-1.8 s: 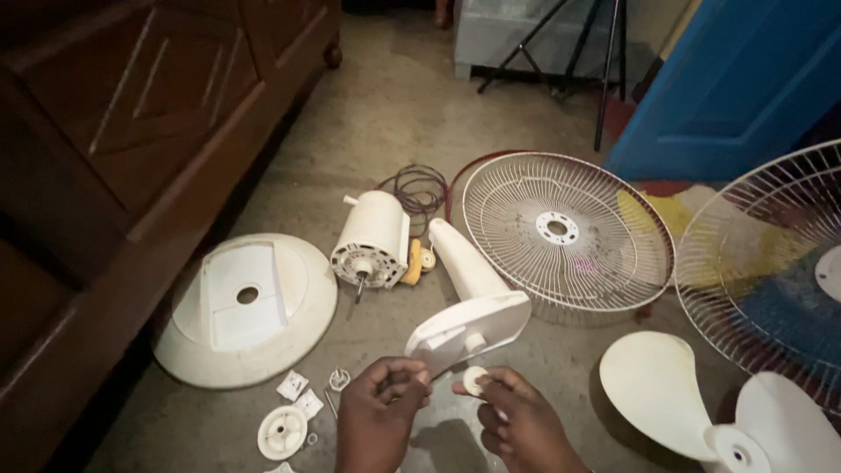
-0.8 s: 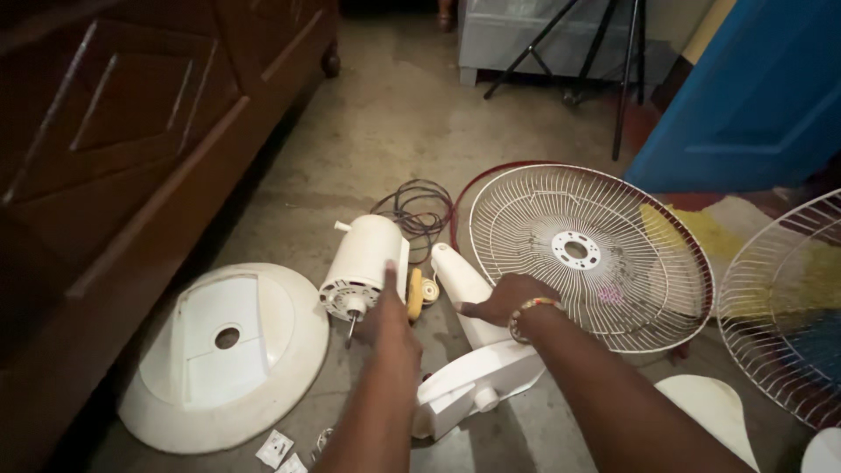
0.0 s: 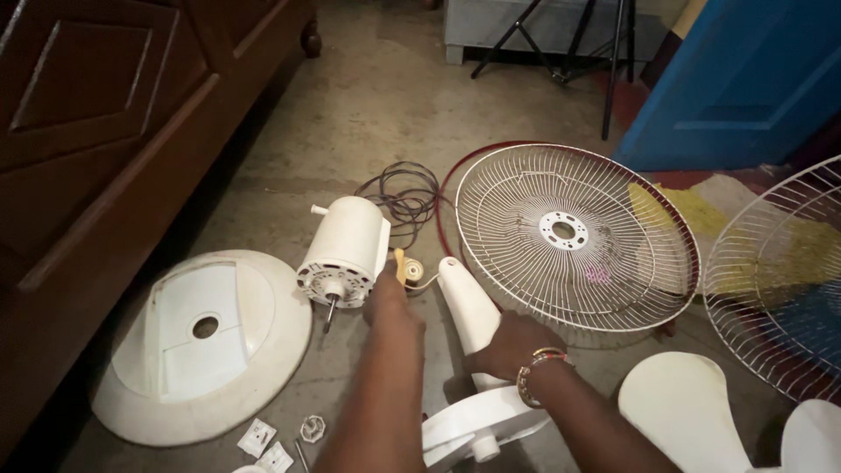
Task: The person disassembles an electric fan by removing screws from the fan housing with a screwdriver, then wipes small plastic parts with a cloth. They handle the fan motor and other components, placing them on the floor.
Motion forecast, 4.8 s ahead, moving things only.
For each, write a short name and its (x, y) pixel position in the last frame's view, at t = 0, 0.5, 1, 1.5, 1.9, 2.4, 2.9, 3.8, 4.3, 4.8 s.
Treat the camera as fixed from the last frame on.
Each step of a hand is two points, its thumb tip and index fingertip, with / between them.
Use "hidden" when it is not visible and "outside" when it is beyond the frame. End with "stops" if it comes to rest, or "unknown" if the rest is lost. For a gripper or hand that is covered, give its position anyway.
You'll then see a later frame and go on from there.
white fan motor with yellow bracket: (346, 252) (331, 250) (324, 250) (366, 239) (470, 185) (541, 237) (635, 228) (644, 238) (616, 224) (619, 231)
white fan stand with buttons: (486, 365) (486, 383) (493, 402) (520, 430) outside outside outside outside outside outside
small round white plastic disc: hidden hidden hidden hidden hidden hidden hidden hidden (666, 399) (702, 395)
left hand: (390, 257)/(391, 276) (373, 250)/(394, 261) (344, 251)/(346, 252) (376, 269)/(386, 263) (486, 263)/(482, 247) (540, 315)/(540, 297) (591, 310)/(574, 280) (597, 305)/(581, 282) (579, 294)/(576, 284) (586, 299)/(576, 292)
right hand: (469, 370)/(507, 334) (458, 381)/(502, 353) (468, 414)/(508, 376) (489, 436)/(524, 377) (455, 464)/(521, 404) (480, 470)/(544, 427) outside/(539, 429) outside/(537, 412) (674, 426)/(649, 375) (724, 411)/(701, 361)

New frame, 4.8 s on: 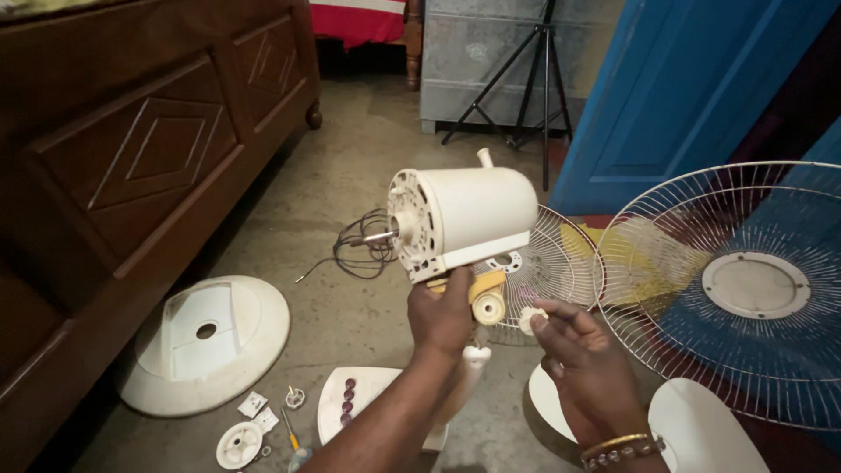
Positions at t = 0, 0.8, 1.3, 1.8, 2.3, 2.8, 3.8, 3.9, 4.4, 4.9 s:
white fan motor with yellow bracket: (463, 221) (465, 217) (438, 211) (399, 218) (416, 199) (433, 203) (433, 199) (431, 200) (429, 196) (430, 205)
small round white plastic disc: (532, 321) (524, 324) (447, 336) (422, 348) (425, 339) (429, 339) hidden hidden hidden (432, 342)
left hand: (465, 267)/(467, 268) (449, 267)/(463, 267) (402, 275)/(475, 269) (373, 269)/(457, 275) (401, 276)/(442, 293) (400, 277)/(458, 287) (406, 272)/(447, 289) (404, 273)/(449, 288) (403, 274)/(456, 274) (402, 285)/(466, 284)
right hand: (538, 325)/(535, 304) (530, 330)/(525, 310) (456, 338)/(451, 323) (435, 347)/(433, 340) (435, 343)/(434, 335) (441, 350)/(436, 334) (438, 349)/(448, 322) (434, 347)/(443, 321) (440, 347)/(447, 332) (443, 348)/(439, 333)

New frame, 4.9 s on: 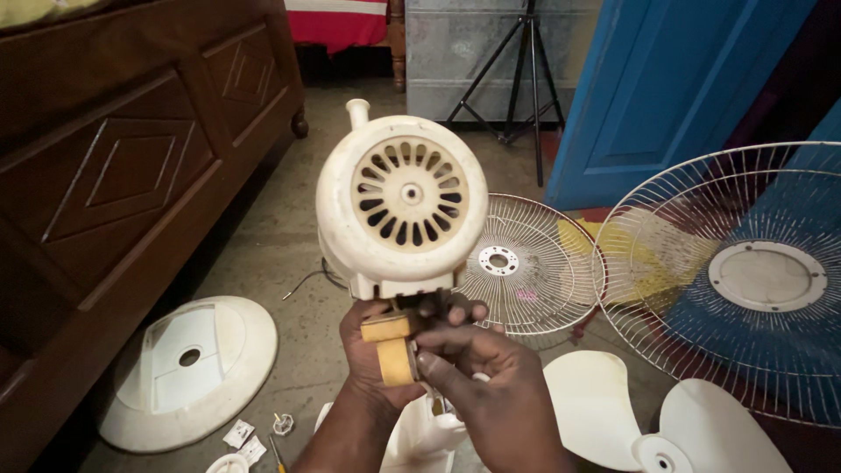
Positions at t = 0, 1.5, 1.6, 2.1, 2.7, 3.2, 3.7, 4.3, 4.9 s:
white fan motor with yellow bracket: (402, 210) (441, 205) (440, 205) (453, 215) (464, 217) (438, 218) (438, 222) (420, 223) (418, 225)
small round white plastic disc: (414, 359) (501, 333) (499, 332) (476, 331) (480, 333) (471, 326) (474, 329) (475, 326) (468, 329)
left hand: (377, 300)/(446, 294) (432, 270)/(444, 271) (434, 269)/(445, 269) (446, 278)/(455, 277) (461, 289)/(467, 273) (442, 276)/(450, 270) (449, 285)/(448, 267) (446, 289)/(441, 269) (442, 289)/(438, 268)
right hand: (426, 365)/(422, 348) (511, 341)/(505, 320) (510, 343)/(504, 319) (491, 343)/(489, 318) (487, 335)/(499, 321) (473, 353)/(481, 332) (473, 351)/(488, 321) (466, 352)/(482, 331) (467, 352)/(480, 338)

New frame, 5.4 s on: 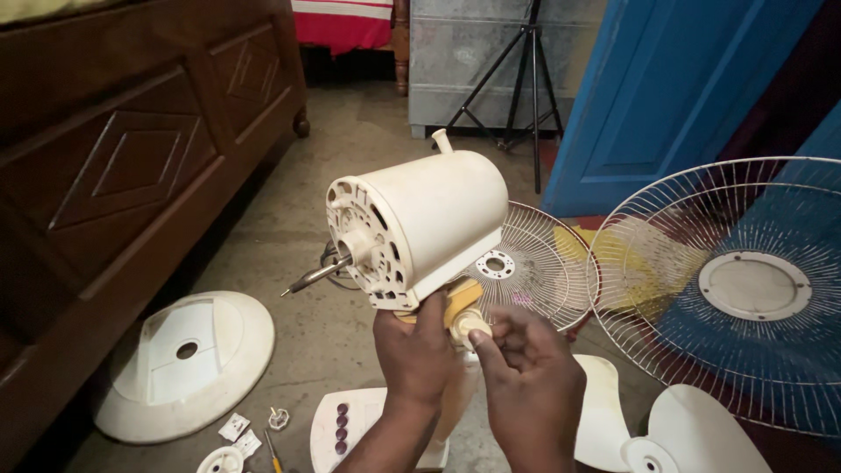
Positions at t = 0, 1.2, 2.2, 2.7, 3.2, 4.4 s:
white fan motor with yellow bracket: (418, 226) (437, 223) (496, 235) (474, 230) (469, 233) (496, 248)
left hand: (439, 288)/(437, 270) (450, 287)/(451, 271) (478, 302)/(483, 277) (474, 295)/(475, 273) (470, 295)/(472, 275) (481, 317)/(482, 287)
right hand: (475, 339)/(493, 313) (491, 332)/(495, 329) (493, 338)/(502, 319) (489, 334)/(499, 321) (487, 338)/(495, 324) (487, 341)/(491, 315)

